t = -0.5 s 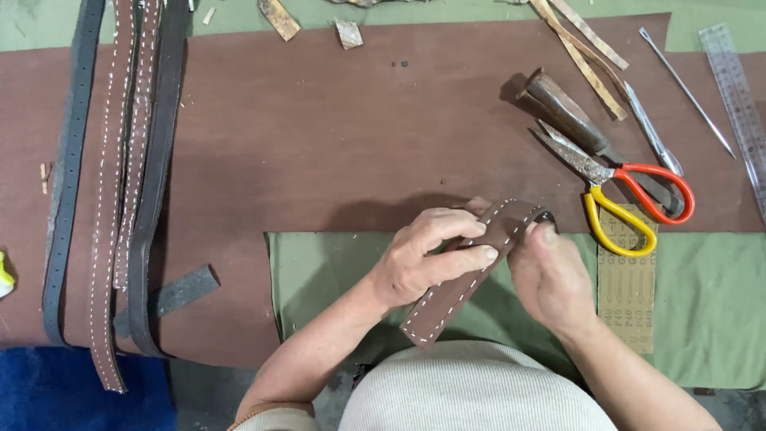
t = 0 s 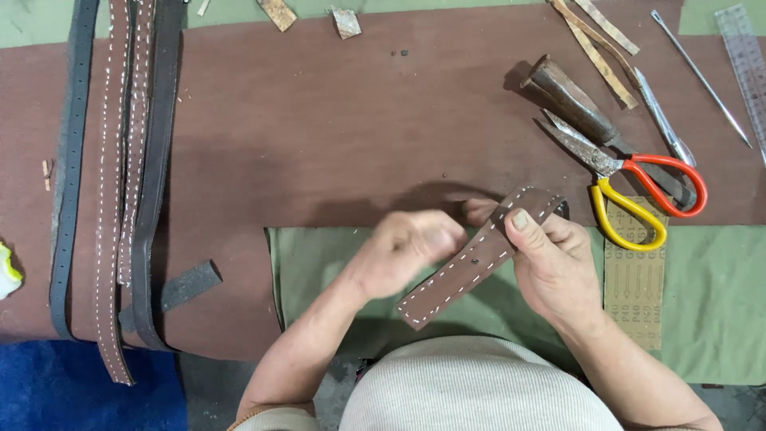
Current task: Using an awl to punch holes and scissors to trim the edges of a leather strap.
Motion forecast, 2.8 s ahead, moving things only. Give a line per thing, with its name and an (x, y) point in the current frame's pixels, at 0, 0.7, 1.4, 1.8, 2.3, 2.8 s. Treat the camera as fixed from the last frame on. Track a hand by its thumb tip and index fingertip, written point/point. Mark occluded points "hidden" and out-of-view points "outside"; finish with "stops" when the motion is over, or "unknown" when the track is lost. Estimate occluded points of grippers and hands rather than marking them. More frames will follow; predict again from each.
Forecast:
brown leather strap with white stitching: (491, 248) (513, 221) (520, 216) (516, 221) (502, 218) (500, 214)
left hand: (454, 232)/(462, 242) (497, 254)/(490, 277) (505, 255)/(484, 275) (492, 256)/(479, 270) (489, 258)/(485, 267) (485, 273)/(481, 268)
right hand: (509, 207)/(491, 212) (509, 213)/(490, 221) (504, 218)/(489, 225) (505, 210)/(486, 227) (479, 204)/(463, 219) (476, 215)/(464, 232)

